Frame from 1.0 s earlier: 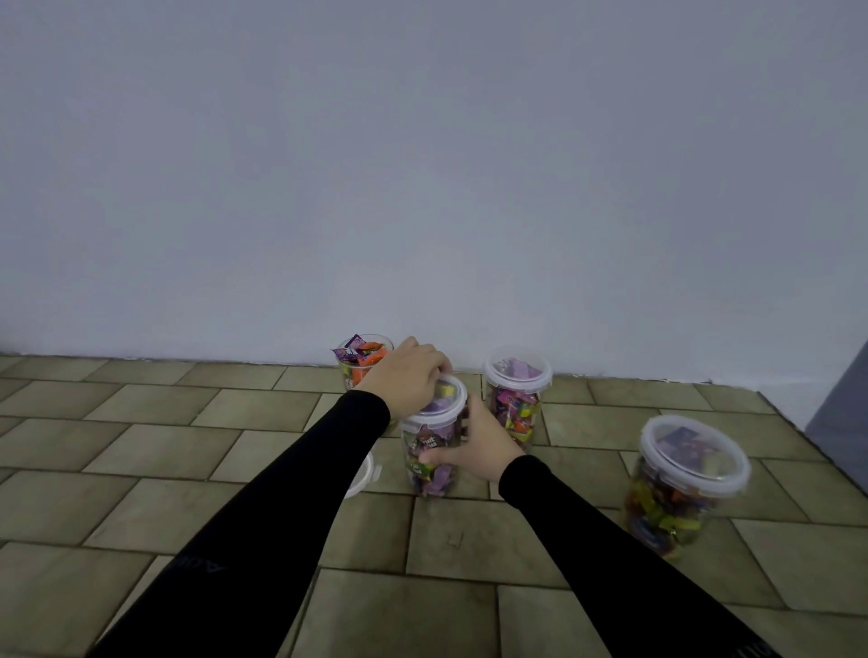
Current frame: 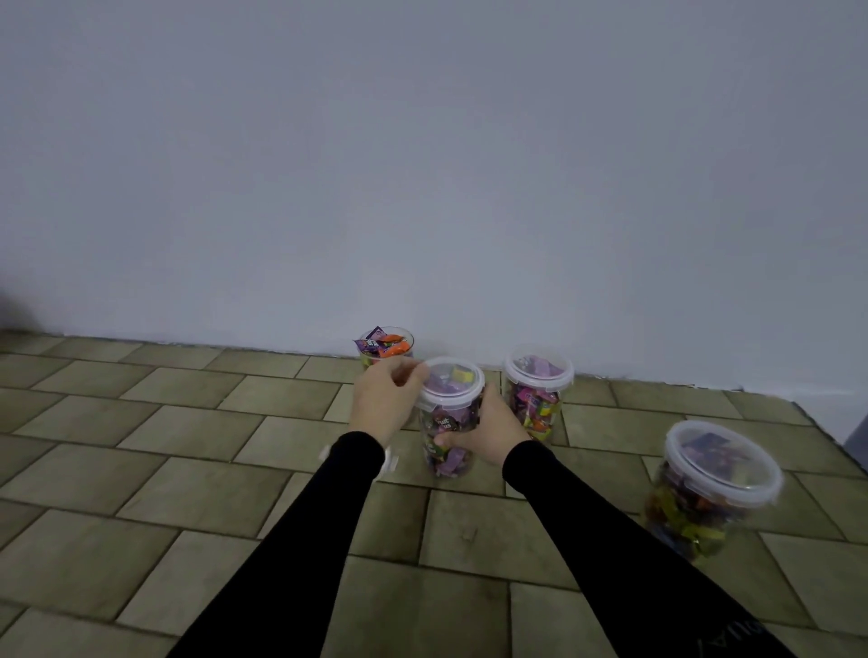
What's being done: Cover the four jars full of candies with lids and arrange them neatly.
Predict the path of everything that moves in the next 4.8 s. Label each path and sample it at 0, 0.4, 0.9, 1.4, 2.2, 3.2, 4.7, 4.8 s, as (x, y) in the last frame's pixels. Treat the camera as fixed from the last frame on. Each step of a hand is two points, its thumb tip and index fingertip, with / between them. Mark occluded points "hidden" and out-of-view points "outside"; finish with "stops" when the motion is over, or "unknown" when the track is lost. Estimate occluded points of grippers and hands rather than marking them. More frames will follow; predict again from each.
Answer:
clear jar of purple candies: (450, 426) (450, 423) (457, 405) stops
clear jar of orange candies: (385, 355) (385, 355) (385, 355) (374, 374) (354, 407) (359, 409) stops
clear lid with white rim: (380, 461) (380, 461) (380, 461) (362, 458) (370, 362) (378, 372) (367, 369) (366, 370)
left hand: (428, 366)/(424, 366) (440, 405)/(434, 371) (397, 408)/(408, 388) (348, 478)/(356, 472) (363, 323)/(369, 325) (369, 337)/(376, 341) (350, 353)/(334, 374) (352, 363)/(325, 389)
right hand: (433, 441)/(465, 389) (436, 438)/(467, 389) (425, 431)/(444, 449) (356, 398)/(408, 369) (338, 406)/(372, 374) (339, 417)/(373, 369) (336, 421)/(385, 382) (342, 422)/(388, 385)

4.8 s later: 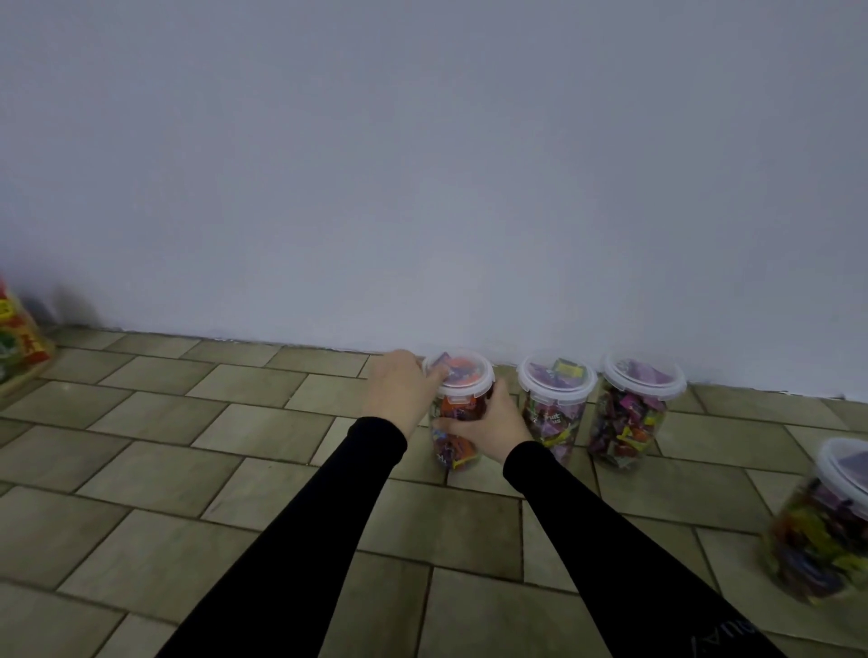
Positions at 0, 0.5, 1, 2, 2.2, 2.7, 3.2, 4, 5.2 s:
clear jar of purple candies: (553, 414) (553, 414) (547, 419) (563, 350) stops
clear jar of orange candies: (460, 417) (458, 414) (468, 411) (513, 347) (513, 344) (505, 346) stops
clear lid with white rim: (460, 373) (459, 371) (470, 369) (514, 310) stops
lidded jar of pink and yellow candies: (633, 411) (633, 411) (633, 411) (633, 411) (633, 411) (621, 407) (632, 404) (625, 379) (606, 356)
lidded jar of yellow and dark candies: (826, 524) (826, 524) (826, 524) (826, 524) (826, 524) (826, 524) (838, 513) (708, 383) (684, 359)
left hand: (444, 365)/(417, 392) (448, 385)/(428, 365) (457, 432)/(470, 371) (503, 350)/(518, 308) (521, 351)/(518, 303) (657, 410)/(647, 352) (664, 425)/(679, 363) (652, 369)/(667, 331) (643, 369)/(641, 324)
right hand: (432, 427)/(473, 388) (447, 432)/(466, 412) (546, 389)/(537, 352) (563, 320)/(562, 305) (564, 321)/(562, 303) (668, 368)/(666, 351) (816, 485)/(860, 426) (720, 354)/(705, 319) (698, 338)/(688, 302)

